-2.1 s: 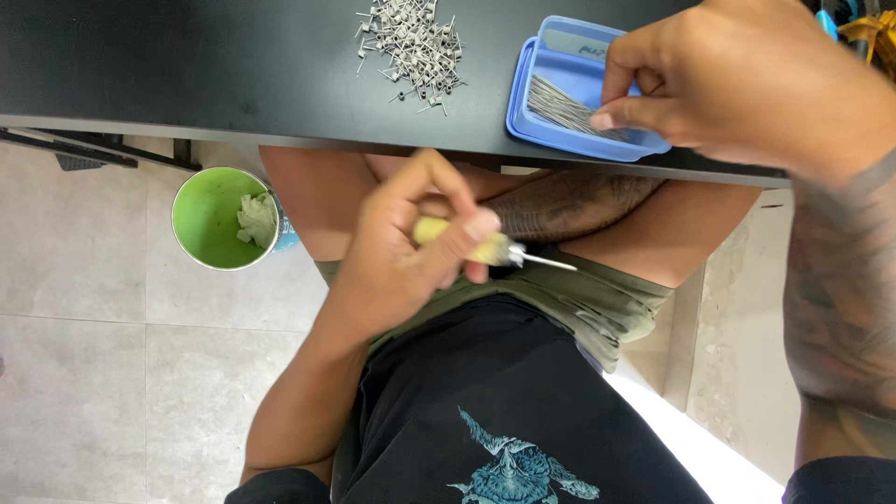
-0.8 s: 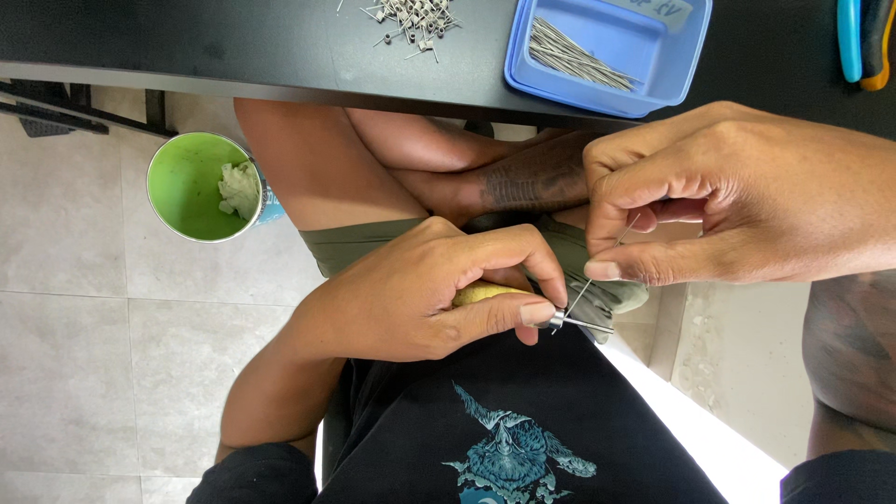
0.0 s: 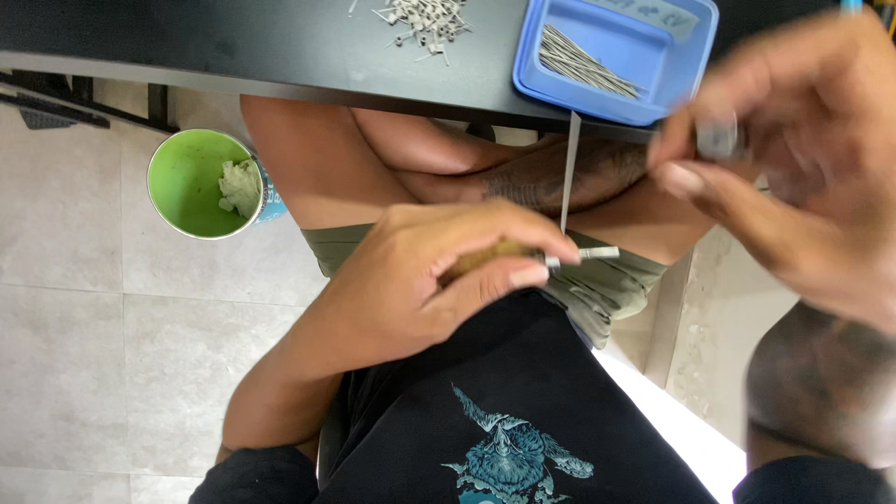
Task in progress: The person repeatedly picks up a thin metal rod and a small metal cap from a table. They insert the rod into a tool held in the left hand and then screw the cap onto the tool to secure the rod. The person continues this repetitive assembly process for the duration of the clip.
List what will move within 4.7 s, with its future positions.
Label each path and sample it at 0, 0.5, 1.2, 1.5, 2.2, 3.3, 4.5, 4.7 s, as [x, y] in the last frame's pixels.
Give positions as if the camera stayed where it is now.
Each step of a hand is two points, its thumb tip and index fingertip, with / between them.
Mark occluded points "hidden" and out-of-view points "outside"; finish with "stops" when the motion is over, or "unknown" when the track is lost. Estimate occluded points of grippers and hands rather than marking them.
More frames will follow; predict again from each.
yellow-handled coiling tool: [518, 255] [519, 236] [537, 227] [552, 223] [571, 223] [565, 209] [424, 121] [500, 224]
cylindrical metal cap: [718, 137] [662, 218] [628, 220] [626, 215] [638, 217] [634, 205] hidden hidden
thin metal rod: [570, 182] [552, 171] [572, 283] [611, 206] [584, 241] [590, 218] hidden hidden
left hand: [544, 281]/[575, 271] [538, 253]/[562, 231] [558, 241]/[573, 208] [542, 219]/[565, 205] [561, 210]/[607, 189] [556, 196]/[598, 184] [419, 32]/[379, 69] [502, 176]/[478, 173]
right hand: [646, 206]/[684, 102] [650, 225]/[716, 197] [624, 254]/[659, 206] [608, 266]/[637, 182] [660, 226]/[650, 224] [610, 257]/[645, 148] [617, 86]/[642, 51] [631, 81]/[637, 65]

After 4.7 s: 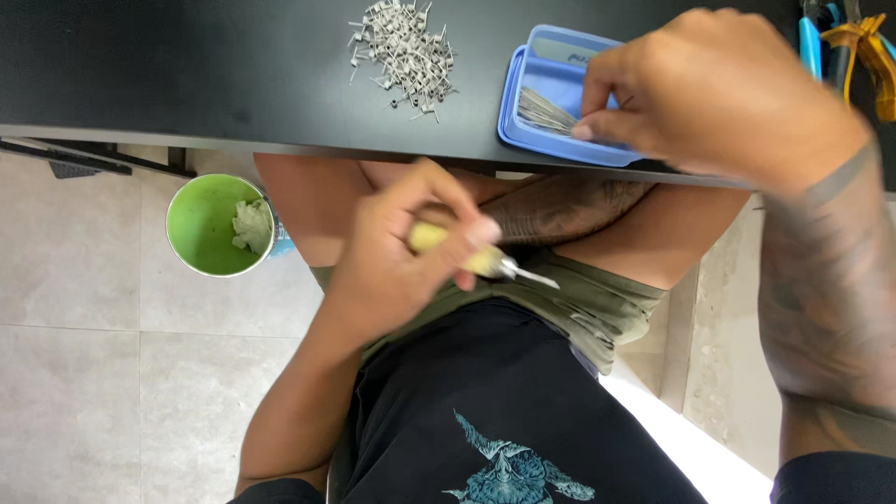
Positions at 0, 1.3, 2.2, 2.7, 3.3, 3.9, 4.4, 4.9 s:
yellow-handled coiling tool: [483, 260] [515, 330] [498, 269] [504, 269] [519, 260] [531, 249] [536, 245] [540, 247]
cylindrical metal cap: hidden hidden [636, 271] [616, 263] [605, 251] [596, 241] [600, 237] [610, 238]
thin metal rod: hidden [583, 310] [527, 210] [530, 218] [567, 289] [563, 281] [563, 271] [572, 256]
left hand: [483, 219]/[462, 216] [540, 336]/[550, 330] [514, 283]/[536, 269] [519, 283]/[544, 262] [541, 269]/[548, 244] [528, 242]/[553, 240] [529, 237]/[560, 227] [533, 237]/[565, 227]
right hand: [602, 126]/[607, 111] [586, 311]/[597, 313] [611, 304]/[604, 250] [605, 279]/[655, 247] [612, 261]/[627, 248] [615, 262]/[612, 240] [591, 282]/[605, 206] [591, 265]/[632, 206]

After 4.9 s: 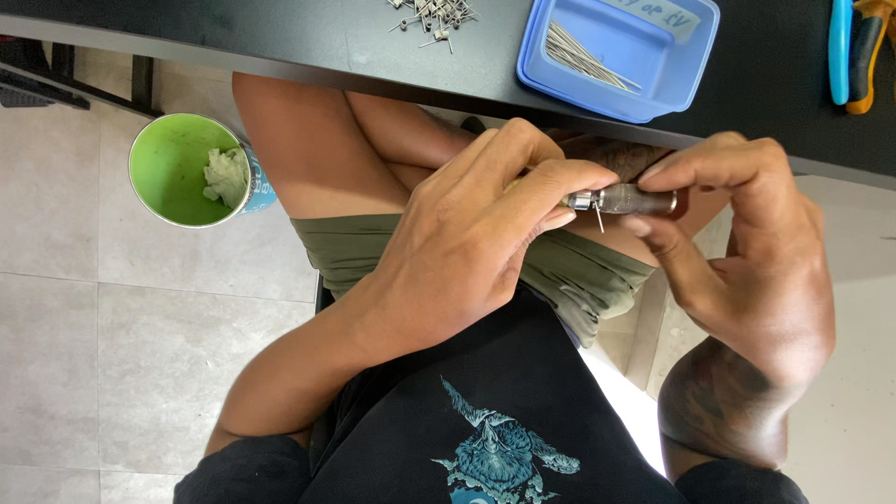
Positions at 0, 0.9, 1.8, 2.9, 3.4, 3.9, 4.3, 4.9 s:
yellow-handled coiling tool: [570, 200] [549, 179] [501, 205] [537, 277] [532, 243] [530, 221] [547, 215] [565, 206]
cylindrical metal cap: [638, 200] [630, 199] hidden hidden [734, 134] [664, 223] [631, 223] [646, 213]
thin metal rod: [599, 216] [604, 190] hidden hidden hidden hidden hidden hidden
thin metal rod: hidden hidden hidden [603, 262] [584, 172] [573, 151] [579, 166] [590, 206]
left hand: [559, 190]/[604, 177] [578, 197]/[540, 160] [511, 150]/[475, 158] [563, 284]/[568, 278] [560, 273]/[588, 266] [552, 238]/[574, 222] [561, 233]/[589, 199] [577, 216]/[589, 174]
right hand: [612, 229]/[669, 164] [649, 201]/[649, 238] [632, 79]/[636, 60] [610, 260]/[618, 262] [641, 228]/[658, 108] [641, 248]/[721, 198] [635, 234]/[686, 202] [641, 235]/[667, 202]

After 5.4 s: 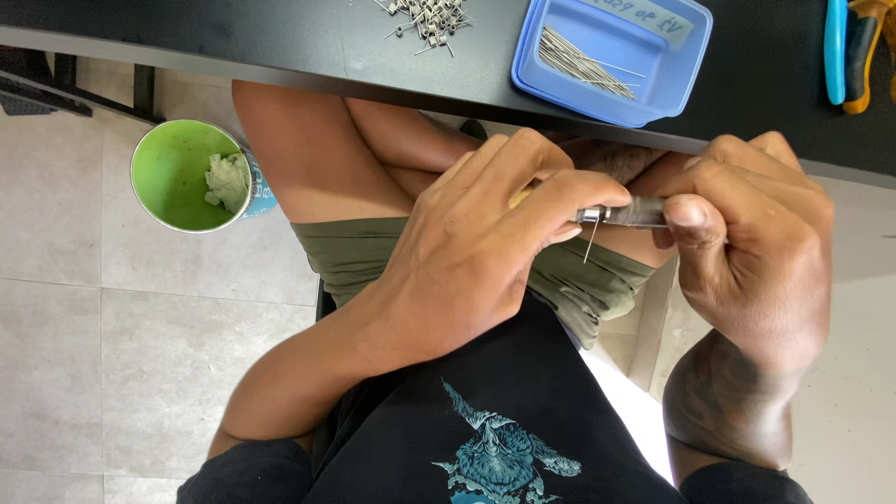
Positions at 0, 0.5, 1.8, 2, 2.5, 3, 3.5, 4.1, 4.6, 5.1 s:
yellow-handled coiling tool: [578, 214] [572, 205] [449, 97] outside [503, 209] [538, 255] [546, 292] [546, 240] [543, 215] [560, 212]
cylindrical metal cap: [641, 213] [638, 207] [711, 98] hidden hidden hidden hidden [756, 111] [679, 213] [643, 211]
thin metal rod: hidden hidden hidden hidden hidden [626, 233] [614, 266] [609, 159] [579, 151] [591, 270]
left hand: [573, 203]/[614, 186] [567, 199]/[613, 188] [463, 49]/[423, 61] outside [514, 175]/[485, 167] [553, 270]/[574, 250] [571, 302]/[575, 290] [575, 267]/[608, 257] [553, 224]/[580, 208] [586, 227]/[602, 191]
right hand: [678, 213]/[668, 242] [687, 199]/[675, 244] [687, 120]/[678, 103] [651, 32]/[646, 40] [627, 85]/[649, 71] [666, 215]/[658, 211] [616, 272]/[629, 278] [660, 242]/[669, 85] [664, 223]/[746, 193] [648, 237]/[688, 194]

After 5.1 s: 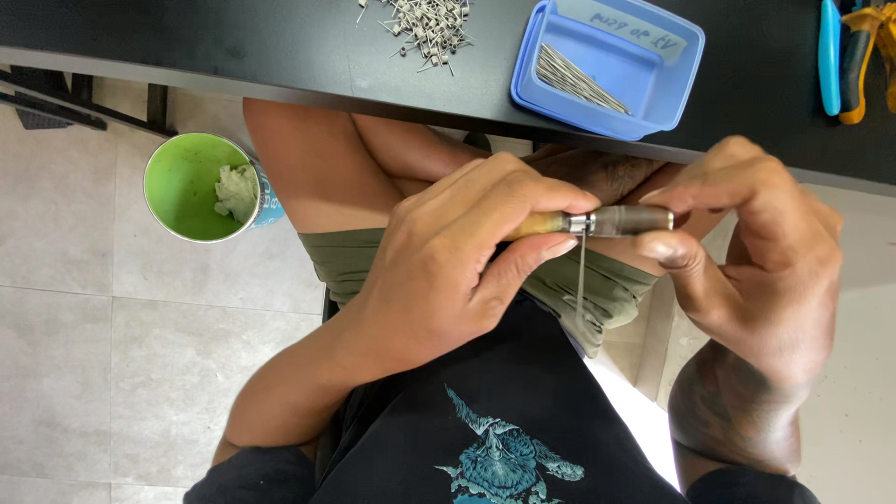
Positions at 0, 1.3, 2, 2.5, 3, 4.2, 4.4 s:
yellow-handled coiling tool: [549, 223] [561, 213] [575, 219] [561, 201] [363, 38] [534, 285] [538, 295]
thin metal rod: [581, 277] [603, 181] [597, 227] [610, 206] hidden hidden hidden
left hand: [573, 237]/[589, 203] [564, 210]/[598, 192] [568, 210]/[614, 199] [576, 219]/[557, 185] outside/[351, 7] [561, 287]/[574, 288] [562, 295]/[570, 296]
right hand: [636, 246]/[674, 205] [629, 226]/[675, 194] [680, 212]/[667, 255] [643, 220]/[649, 245] [692, 52]/[657, 59] [642, 268]/[629, 262] [621, 276]/[613, 271]

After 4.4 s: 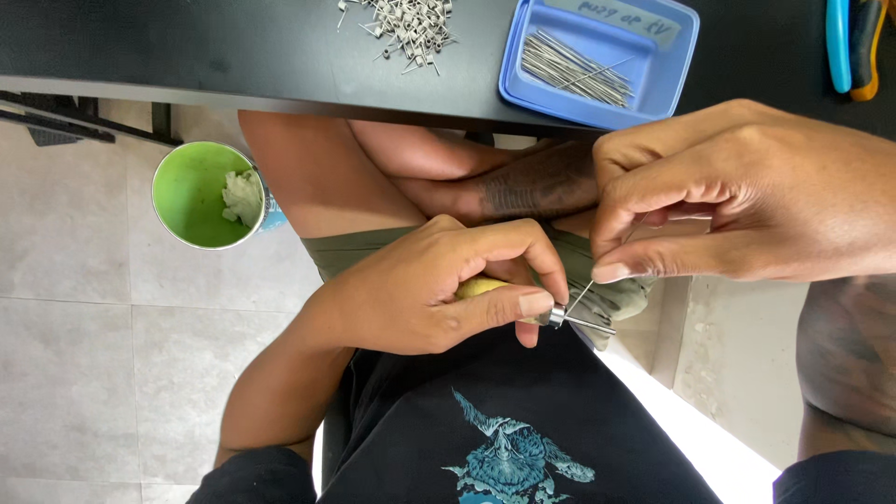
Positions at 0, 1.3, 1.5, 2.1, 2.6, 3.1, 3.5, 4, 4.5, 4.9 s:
yellow-handled coiling tool: [522, 301] [504, 233] [506, 231] [529, 225] [544, 215] [545, 214] [546, 218] [551, 219] [527, 192] [383, 86]
cylindrical metal cap: hidden [638, 221] [603, 229] [614, 215] [613, 209] [617, 206] [617, 207] [620, 211] [612, 204] [724, 65]
thin metal rod: [594, 279] [527, 169] [534, 172] [603, 188] [571, 258] [581, 237] [574, 237] [576, 227] [584, 198] hidden
left hand: [545, 301]/[557, 301] [511, 240]/[542, 219] [517, 247]/[548, 221] [543, 232]/[560, 202] [522, 204]/[574, 197] [525, 201]/[574, 193] [531, 203]/[577, 199] [531, 203]/[581, 199] [549, 211]/[521, 173] [397, 40]/[373, 74]
right hand: [609, 277]/[601, 272] [611, 245]/[673, 204] [600, 261]/[663, 209] [636, 214]/[641, 231] [645, 212]/[646, 236] [604, 246]/[622, 176] [641, 245]/[629, 202] [657, 256]/[620, 170] [620, 206]/[631, 237] [698, 83]/[711, 21]

